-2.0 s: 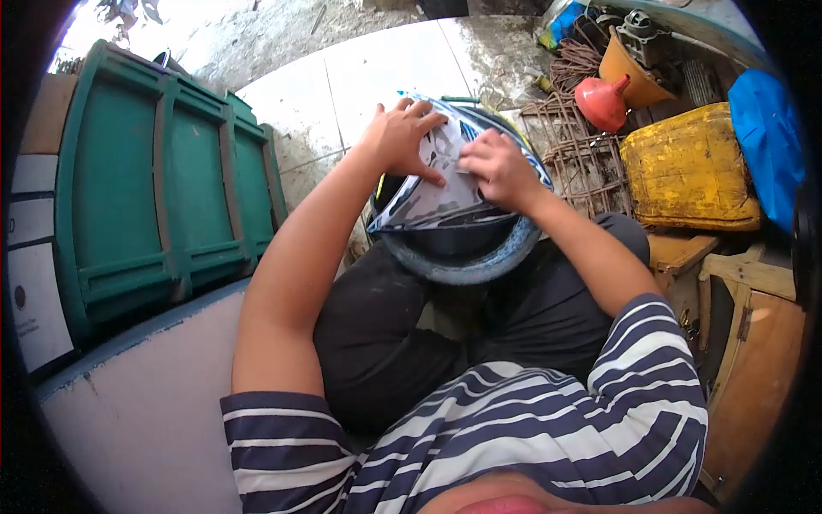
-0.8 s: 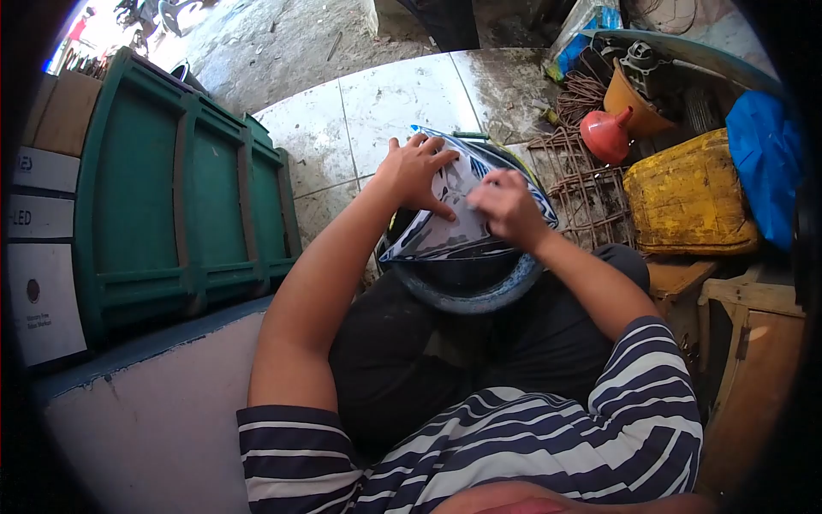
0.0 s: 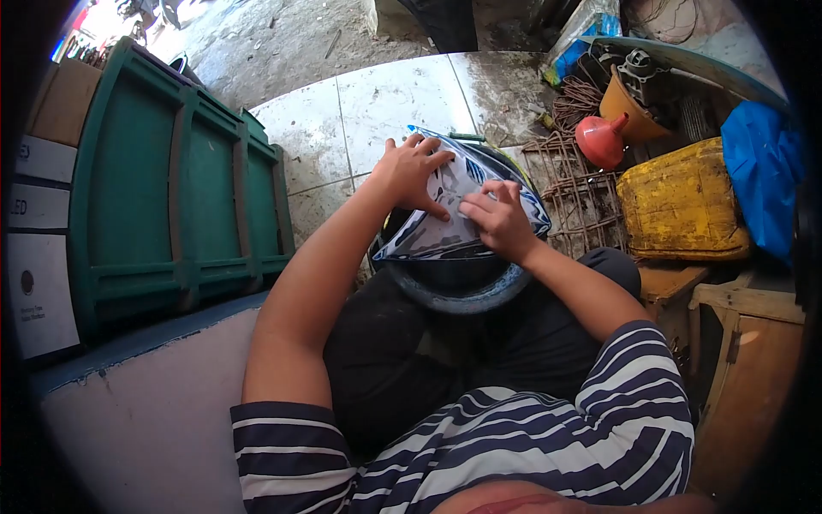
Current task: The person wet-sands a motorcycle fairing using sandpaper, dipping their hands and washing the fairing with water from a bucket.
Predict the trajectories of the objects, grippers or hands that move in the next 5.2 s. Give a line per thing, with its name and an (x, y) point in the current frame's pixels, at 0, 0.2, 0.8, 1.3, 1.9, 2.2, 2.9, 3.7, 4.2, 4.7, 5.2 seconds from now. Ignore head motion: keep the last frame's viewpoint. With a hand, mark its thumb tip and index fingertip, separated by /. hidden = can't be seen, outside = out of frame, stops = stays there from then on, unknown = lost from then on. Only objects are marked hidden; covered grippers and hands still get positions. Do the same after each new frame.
small piece of sandpaper: (462, 211) (461, 212) (471, 195) (476, 190) (470, 201) (465, 207) (468, 205) (475, 192) (470, 190) (478, 182) (483, 181)
right hand: (479, 217)/(464, 209) (477, 211)/(466, 202) (481, 205)/(470, 195) (484, 203)/(472, 194) (481, 206)/(469, 200) (477, 211)/(468, 204) (483, 205)/(472, 197) (485, 199)/(476, 189) stops

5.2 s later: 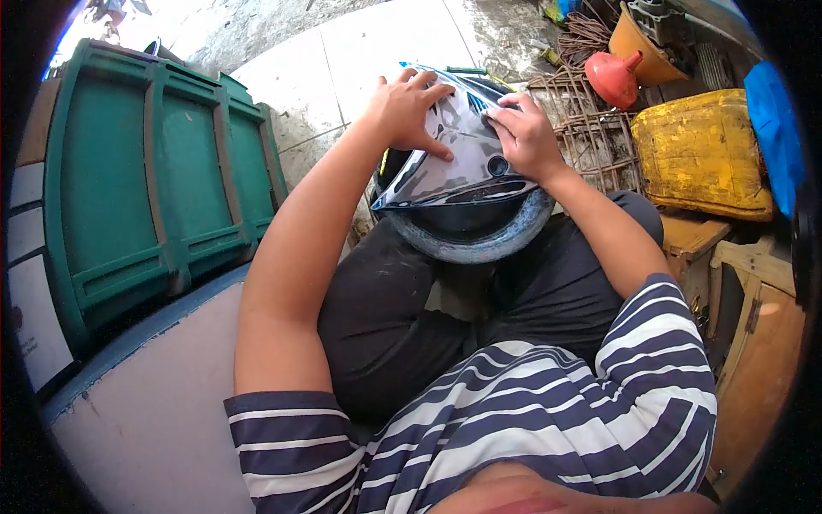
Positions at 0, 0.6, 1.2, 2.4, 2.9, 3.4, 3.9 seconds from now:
small piece of sandpaper: (488, 116) (472, 137) (486, 114) (472, 131) (470, 135) (485, 122) (474, 137)
right hand: (492, 130)/(482, 119) (485, 149)/(473, 140) (496, 127)/(484, 114) (485, 139)/(475, 130) (487, 147)/(473, 138) (494, 139)/(479, 130) (488, 146)/(473, 139)

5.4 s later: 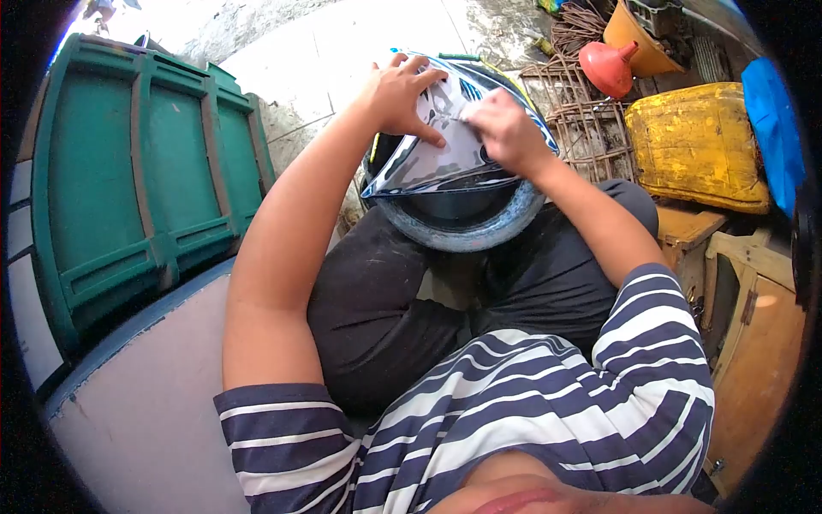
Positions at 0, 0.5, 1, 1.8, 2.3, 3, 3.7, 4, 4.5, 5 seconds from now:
small piece of sandpaper: (466, 113) (469, 108) (466, 104) (468, 95) (467, 96) (465, 96) (459, 102) (466, 96) (460, 102) (457, 104)
right hand: (481, 127)/(464, 116) (484, 121)/(468, 110) (476, 114)/(466, 103) (477, 105)/(467, 94) (472, 109)/(464, 101) (470, 111)/(461, 103) (467, 110)/(457, 102) (470, 104)/(463, 97) (467, 109)/(461, 104) (466, 110)/(457, 100)

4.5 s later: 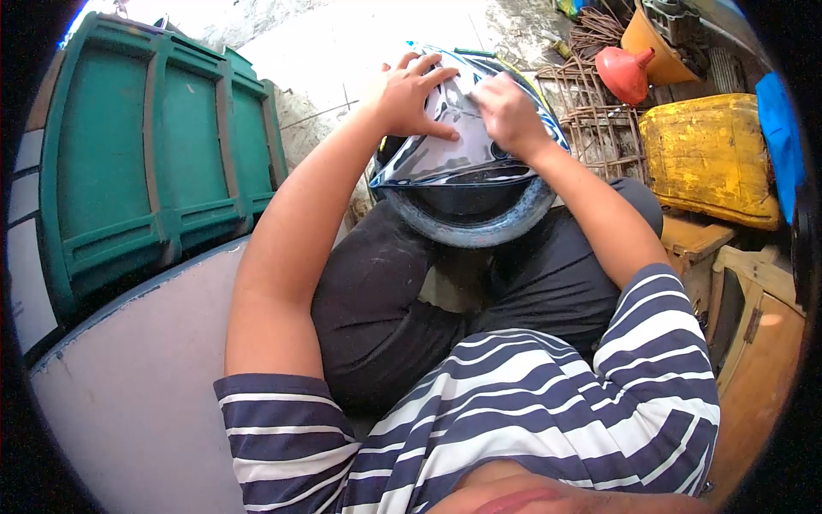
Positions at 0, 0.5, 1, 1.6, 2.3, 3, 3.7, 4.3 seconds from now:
small piece of sandpaper: (473, 96) (469, 98) (464, 103) (474, 92) (462, 105) (484, 94) (527, 61) (539, 73)
left hand: (451, 139)/(456, 71) (451, 137)/(455, 68) (452, 136)/(456, 69) (451, 140)/(454, 71) (450, 136)/(455, 70) (451, 137)/(457, 70) (450, 135)/(455, 71) (449, 146)/(442, 81)
right hand: (479, 103)/(473, 98) (479, 104)/(470, 94) (471, 108)/(467, 101) (483, 101)/(476, 97) (471, 116)/(463, 110) (492, 102)/(483, 95) (522, 67)/(517, 58) (538, 87)/(519, 72)

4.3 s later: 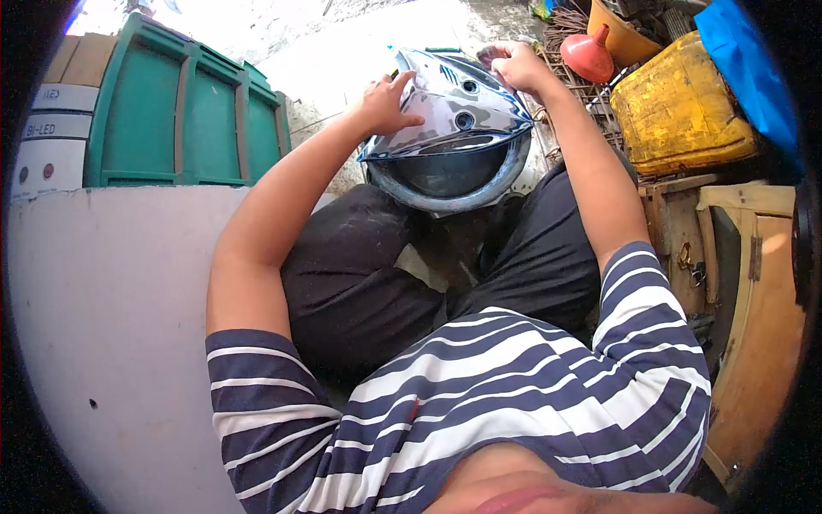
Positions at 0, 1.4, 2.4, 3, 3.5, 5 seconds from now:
camouflage-patterned motorcycle fairing: (439, 111) (408, 108) (408, 109) (406, 111) (397, 109) (396, 108)
small piece of sandpaper: (489, 54) (487, 66) hidden hidden (479, 74) (479, 74)
left hand: (420, 123)/(412, 72) (370, 103)/(392, 55) (370, 103)/(392, 55) (371, 102)/(391, 55) (369, 97)/(394, 51) (372, 99)/(399, 62)
right hand: (492, 67)/(477, 59) (487, 68)/(484, 58) (453, 47)/(455, 41) (464, 51)/(468, 54) (462, 103)/(456, 99) (450, 88)/(438, 98)

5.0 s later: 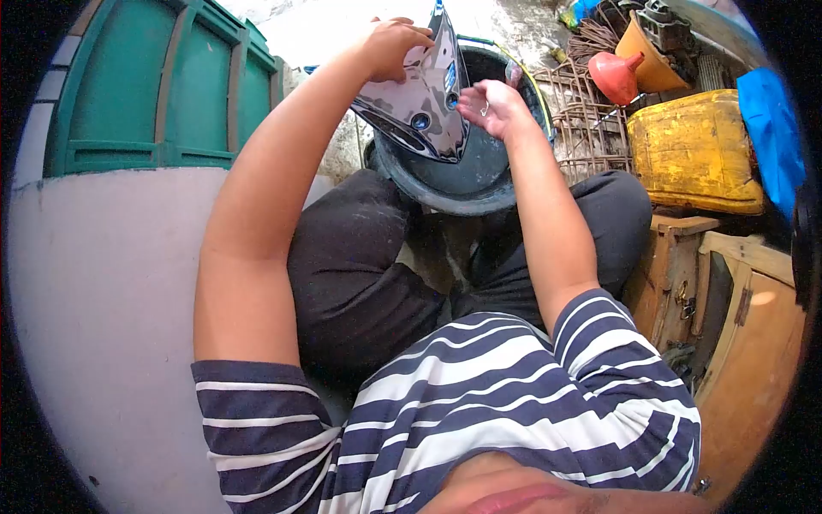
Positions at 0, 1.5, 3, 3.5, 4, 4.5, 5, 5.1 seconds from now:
camouflage-patterned motorcycle fairing: (417, 95) (418, 96) (427, 104) stops
left hand: (393, 80)/(430, 45) (404, 84)/(436, 40) (404, 105)/(446, 49) (403, 102)/(447, 63) (404, 102)/(448, 59) (408, 105)/(451, 66) (399, 115)/(448, 72) (398, 116)/(446, 72)
right hand: (478, 83)/(462, 90) (492, 105)/(478, 106) (492, 129)/(482, 130) (495, 22)/(465, 24) (494, 132)/(487, 134) (484, 81)/(461, 86) (488, 130)/(483, 129) (489, 129)/(479, 132)

